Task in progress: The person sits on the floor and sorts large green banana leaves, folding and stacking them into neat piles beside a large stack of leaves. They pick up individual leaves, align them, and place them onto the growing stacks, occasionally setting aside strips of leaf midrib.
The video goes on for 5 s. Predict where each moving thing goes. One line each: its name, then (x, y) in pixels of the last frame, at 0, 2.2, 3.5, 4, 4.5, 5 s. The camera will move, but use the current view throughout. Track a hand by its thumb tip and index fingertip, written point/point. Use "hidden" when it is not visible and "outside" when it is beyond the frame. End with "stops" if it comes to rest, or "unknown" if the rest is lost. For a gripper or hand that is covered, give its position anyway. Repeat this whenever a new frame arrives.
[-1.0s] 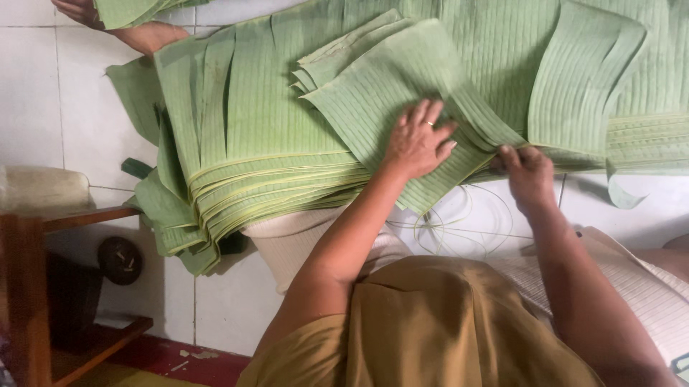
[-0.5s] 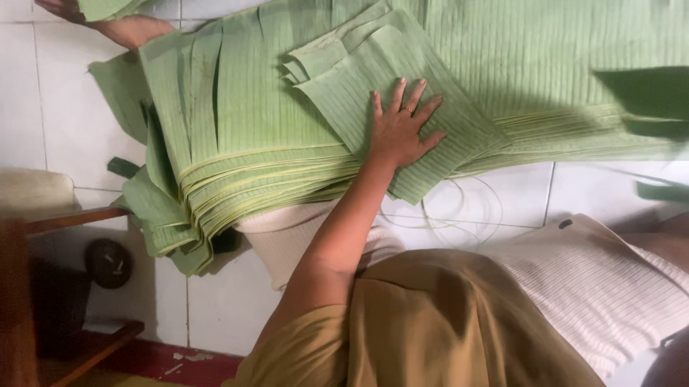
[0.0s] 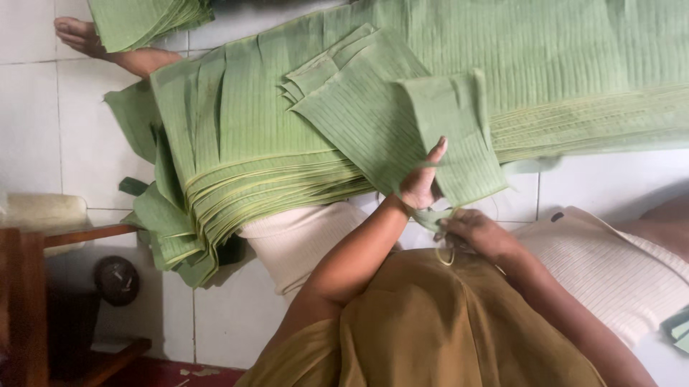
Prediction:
bunch of cut banana leaf sheets: (361, 108) (361, 108) (361, 108) (379, 112) (405, 115) (437, 121)
banana leaf end piece: (454, 134) (353, 120) hidden hidden hidden hidden
left hand: (447, 144)/(467, 145) (360, 115)/(363, 109) (370, 170)/(373, 159) (367, 179)/(358, 172) (379, 168)/(380, 166) (383, 155)/(383, 149)

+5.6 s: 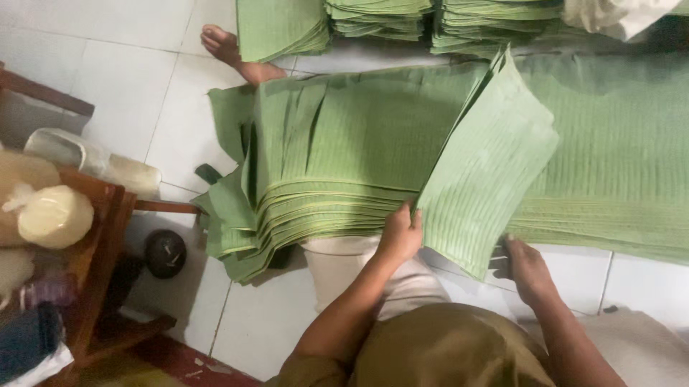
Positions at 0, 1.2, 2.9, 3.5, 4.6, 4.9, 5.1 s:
bunch of cut banana leaf sheets: (484, 167) (285, 19) (287, 36) stops
long banana leaf: (420, 134) (420, 134) (592, 188) (575, 172) (591, 165) (614, 193) (647, 210)
left hand: (418, 209)/(416, 200) (257, 44)/(242, 25) (462, 247)/(481, 224) (473, 244)/(474, 224) (507, 215)/(515, 190) (507, 217)/(510, 190) (513, 214)/(513, 188)
right hand: (511, 239)/(499, 244) (524, 254)/(514, 262) outside (533, 236)/(523, 235) (550, 229)/(541, 228) (547, 269)/(537, 276) (601, 287)/(590, 283)

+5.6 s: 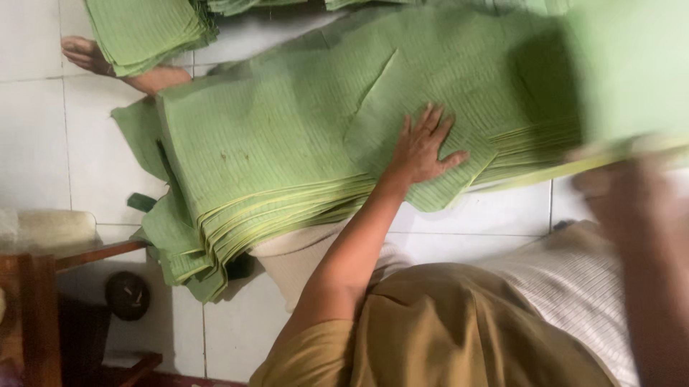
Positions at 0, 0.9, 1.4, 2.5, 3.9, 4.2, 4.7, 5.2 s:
long banana leaf: (635, 70) (571, 107) (577, 103) (560, 108) (601, 116) (589, 105) (536, 112) (530, 110)
rounded banana leaf sheet: (415, 129) (423, 145) stops
narrow banana leaf piece: hidden (306, 114) (345, 139) (371, 114) hidden hidden hidden hidden
leaf midrib strip: (527, 177) (477, 231) (482, 267) (446, 266) hidden hidden (414, 253) (426, 251)
left hand: (466, 159)/(458, 116) (268, 105)/(265, 99) (353, 148)/(356, 140) (335, 91)/(333, 88) (415, 170)/(415, 151) (402, 172)/(401, 154) (437, 135)/(436, 108) (449, 144)/(460, 118)
right hand: (608, 144)/(578, 154) (470, 248)/(472, 238) (494, 195)/(488, 194) (457, 226)/(451, 220) unknown

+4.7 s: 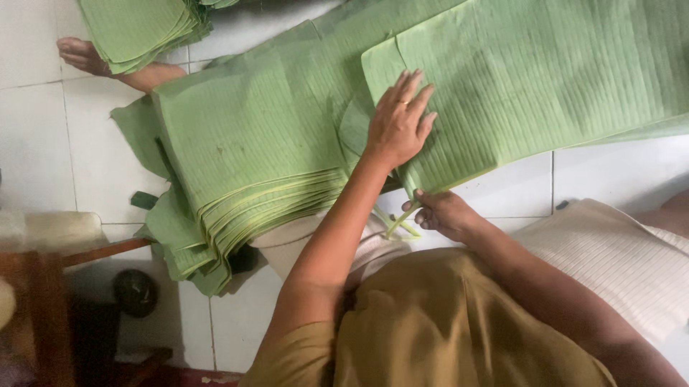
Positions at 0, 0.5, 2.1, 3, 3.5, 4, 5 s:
long banana leaf: (527, 86) (523, 87) (559, 80) (517, 77) (527, 66) (583, 98) (517, 90)
leaf midrib strip: (401, 220) (420, 226) (560, 206) (642, 161) (659, 160) stops
left hand: (430, 117)/(428, 89) (444, 127)/(454, 100) (444, 124)/(440, 100) (438, 126)/(444, 100) (447, 134)/(457, 118) (441, 109)/(431, 72) (434, 120)/(437, 91)
right hand: (418, 193)/(408, 205) (465, 260)/(468, 258) (505, 213)/(493, 221) (582, 225)/(579, 212) (517, 144)/(515, 151) (562, 226)/(560, 226) (612, 273)/(616, 262)

